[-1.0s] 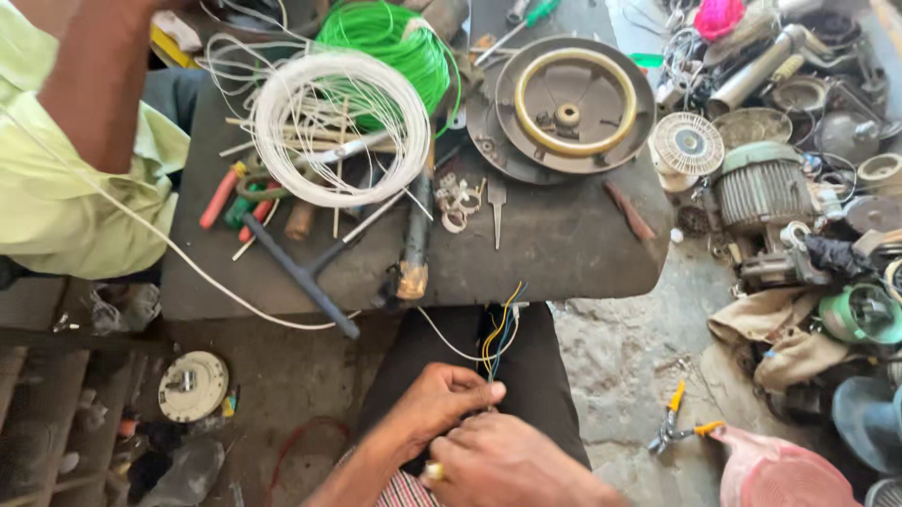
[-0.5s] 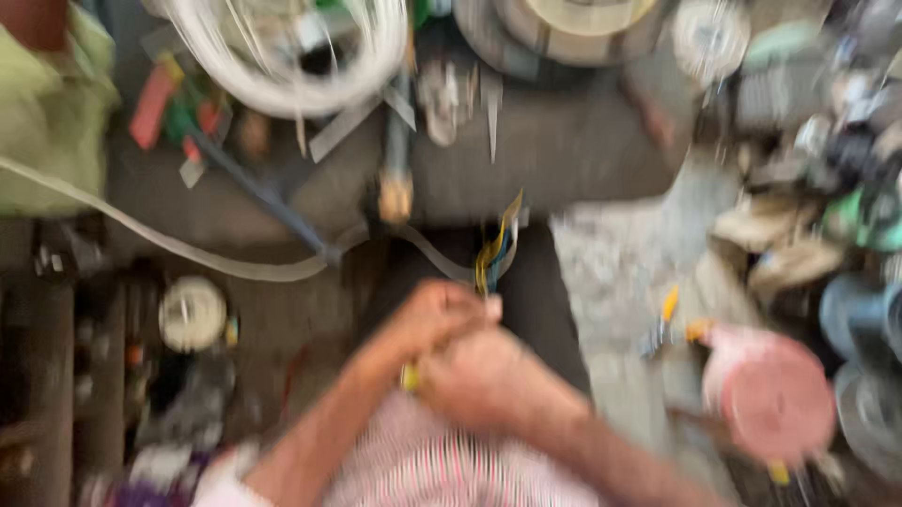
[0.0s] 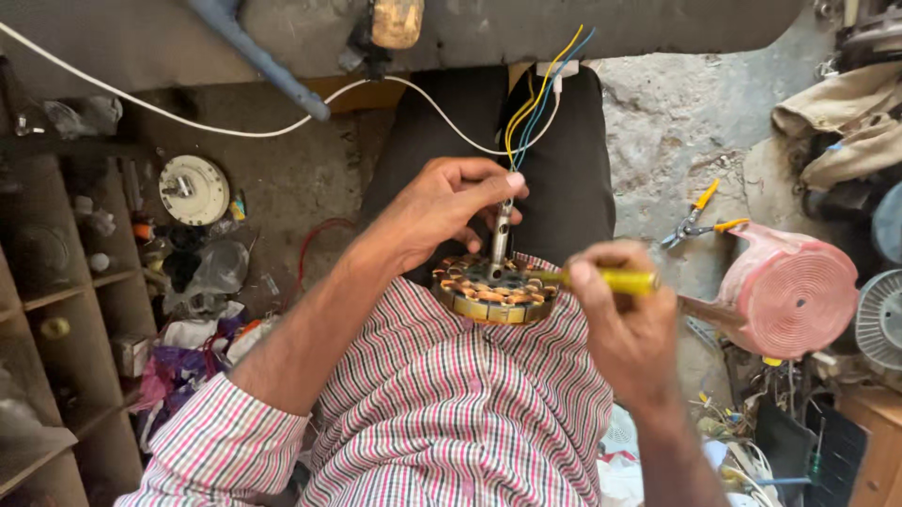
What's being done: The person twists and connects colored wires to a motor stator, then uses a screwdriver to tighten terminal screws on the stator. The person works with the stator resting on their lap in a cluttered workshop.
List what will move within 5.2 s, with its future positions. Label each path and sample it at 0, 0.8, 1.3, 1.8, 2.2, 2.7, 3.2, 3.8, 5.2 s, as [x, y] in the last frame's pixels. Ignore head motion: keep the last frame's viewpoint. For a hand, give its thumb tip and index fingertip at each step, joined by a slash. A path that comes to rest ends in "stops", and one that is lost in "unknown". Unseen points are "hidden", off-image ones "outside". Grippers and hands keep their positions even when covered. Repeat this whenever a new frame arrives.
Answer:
copper-wound motor stator with shaft and colored wires: [495, 286] [487, 283] [500, 219] [491, 290] [492, 295] [487, 296] [492, 297] stops
yellow-handled screwdriver: [603, 280] [543, 291] [437, 303] [613, 235] [584, 300] [562, 315] [570, 275] [560, 267] [575, 284]
left hand: [516, 176]/[521, 195] [516, 178]/[517, 195] [514, 175]/[516, 182] [511, 191]/[514, 195] [517, 194]/[511, 203] [515, 191]/[512, 201] [517, 188]/[518, 198] [523, 195]/[523, 202] [525, 198]/[524, 209]
right hand: [580, 265]/[577, 263] [509, 301]/[516, 279] [443, 303]/[454, 283] [575, 226]/[569, 242] [556, 287]/[558, 283] [527, 293]/[537, 288] [534, 252]/[541, 265] [529, 244]/[541, 266] [546, 256]/[551, 286]

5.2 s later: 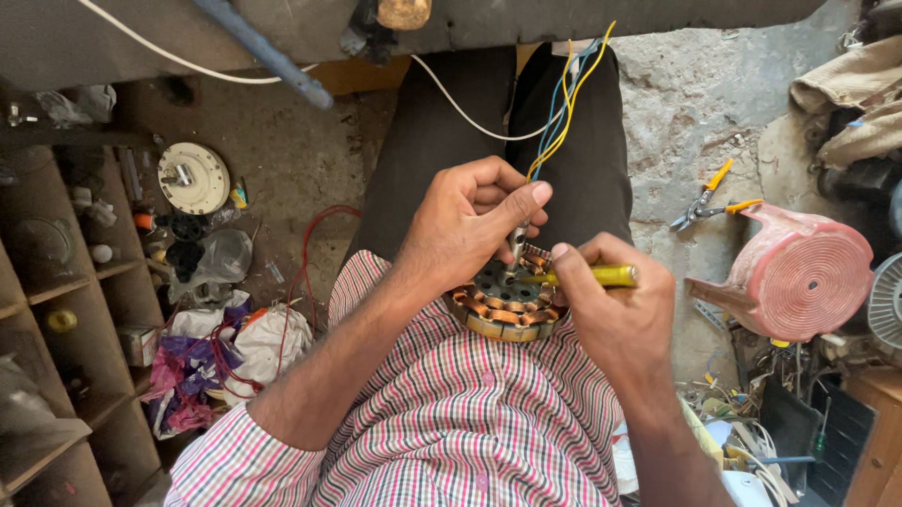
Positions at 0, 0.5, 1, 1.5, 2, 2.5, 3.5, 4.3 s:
copper-wound motor stator with shaft and colored wires: [509, 296] [505, 294] [505, 298] [521, 302] [561, 272] [554, 281] [551, 299] [506, 320]
yellow-handled screwdriver: [592, 276] [596, 281] [594, 276] [585, 265] [597, 261] [629, 269] [612, 265] [621, 270]
left hand: [540, 188]/[537, 200] [537, 189]/[533, 201] [533, 196]/[524, 186] [485, 295]/[498, 291] [499, 291]/[509, 283] [524, 284]/[531, 274] [501, 306]/[519, 295] [485, 312]/[514, 310]
right hand: [561, 248]/[566, 278] [569, 252]/[570, 283] [576, 248]/[572, 276] [572, 245]/[571, 271] [583, 238]/[582, 260] [628, 243]/[617, 263] [606, 240]/[599, 266] [611, 244]/[603, 267]

